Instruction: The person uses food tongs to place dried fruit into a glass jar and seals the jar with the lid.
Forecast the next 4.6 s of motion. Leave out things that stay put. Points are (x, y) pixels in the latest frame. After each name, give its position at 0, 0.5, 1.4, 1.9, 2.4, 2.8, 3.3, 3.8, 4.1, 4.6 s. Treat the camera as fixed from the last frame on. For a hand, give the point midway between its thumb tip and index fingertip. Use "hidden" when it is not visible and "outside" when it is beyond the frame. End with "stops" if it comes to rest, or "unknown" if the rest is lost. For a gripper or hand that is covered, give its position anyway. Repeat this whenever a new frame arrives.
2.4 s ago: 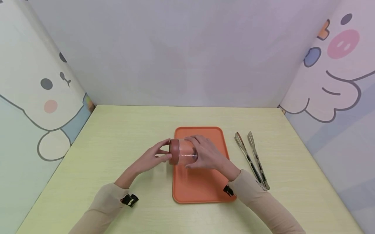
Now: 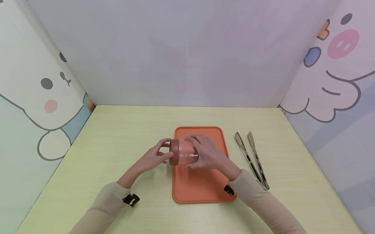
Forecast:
clear glass jar: (187, 152) (187, 153) (188, 149) (187, 149) (186, 151) (183, 155) (178, 159) (167, 157) (162, 155) (158, 154)
round dark red jar lid: (174, 152) (174, 152) (176, 148) (175, 147) (176, 143) (176, 144) (174, 148) (164, 145) (160, 144) (156, 143)
left hand: (172, 149) (173, 150) (168, 154) (170, 153) (169, 148) (167, 148) (163, 150) (154, 147) (149, 145) (146, 144)
right hand: (185, 154) (185, 154) (187, 152) (186, 151) (185, 149) (184, 145) (182, 149) (172, 146) (166, 144) (162, 143)

